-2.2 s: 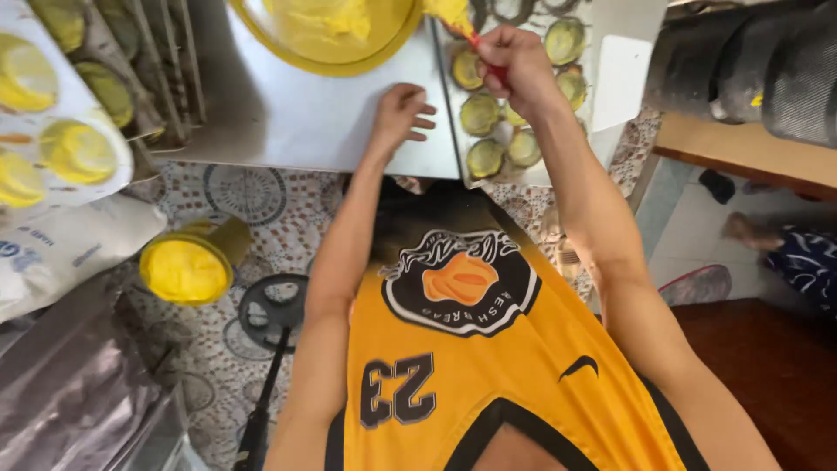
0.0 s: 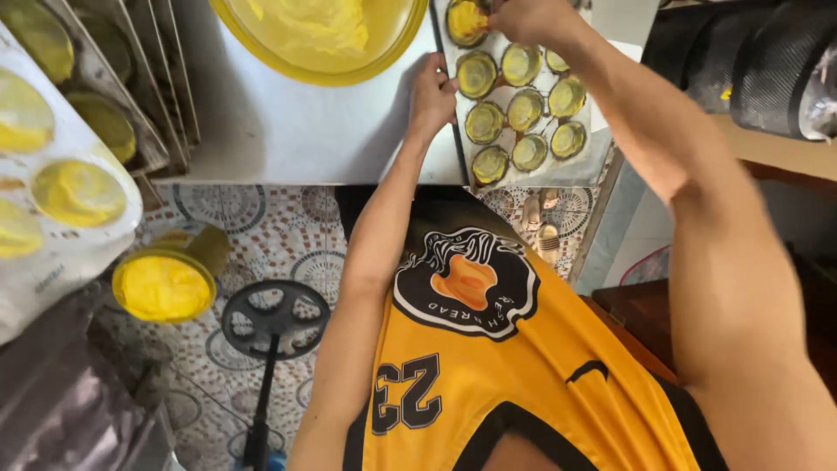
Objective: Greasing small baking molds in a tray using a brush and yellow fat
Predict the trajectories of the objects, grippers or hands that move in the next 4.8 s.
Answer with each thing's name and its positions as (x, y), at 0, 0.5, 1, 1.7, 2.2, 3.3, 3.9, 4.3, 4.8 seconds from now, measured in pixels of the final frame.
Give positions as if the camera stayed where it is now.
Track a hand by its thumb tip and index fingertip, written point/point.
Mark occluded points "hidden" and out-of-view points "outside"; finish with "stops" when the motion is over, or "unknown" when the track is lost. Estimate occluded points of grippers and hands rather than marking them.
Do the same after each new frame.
red-handled pastry brush: (483, 20) (484, 22) (518, 18) (522, 13) (525, 9) outside outside (578, 3) (564, 64)
metal tray of small round molds: (522, 86) (519, 80) (536, 81) (530, 85) (531, 86) (539, 85) (530, 80) (528, 91) (535, 82)
left hand: (455, 80)/(448, 71) (453, 82)/(449, 72) (449, 76)/(441, 73) (444, 73)/(437, 71) stops
right hand: (498, 17)/(507, 32) (494, 34)/(499, 35) (548, 34)/(532, 35) (540, 10)/(547, 30) (541, 9)/(544, 17) (581, 32)/(577, 21) (602, 14)/(576, 1) (595, 31)/(590, 28) (575, 67)/(585, 79)

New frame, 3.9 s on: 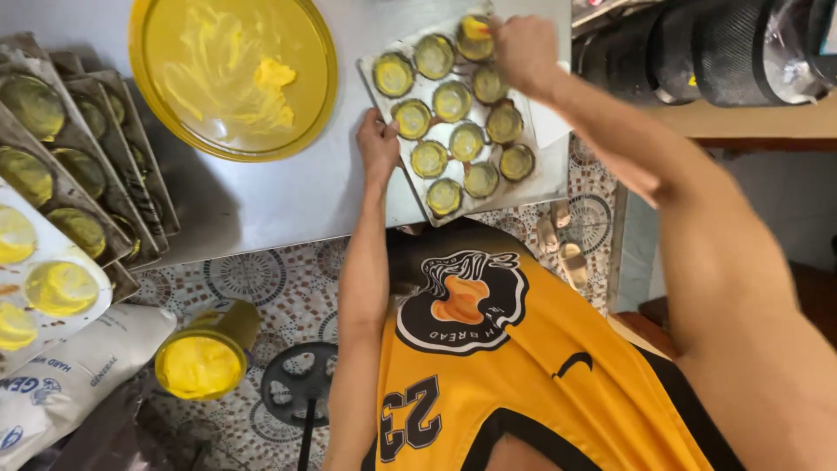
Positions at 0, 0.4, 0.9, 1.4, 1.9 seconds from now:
red-handled pastry brush: (485, 27) (499, 43) (500, 96) (643, 70) (488, 122)
metal tray of small round molds: (458, 119) (456, 129) (457, 119) (466, 120) (113, 215)
left hand: (393, 124)/(388, 121) (392, 126)/(386, 127) (392, 125)/(388, 122) (431, 110)/(428, 107) (1, 304)/outside
right hand: (516, 48)/(491, 42) (522, 62)/(517, 60) (511, 96)/(523, 105) (636, 89)/(645, 95) (486, 144)/(494, 148)

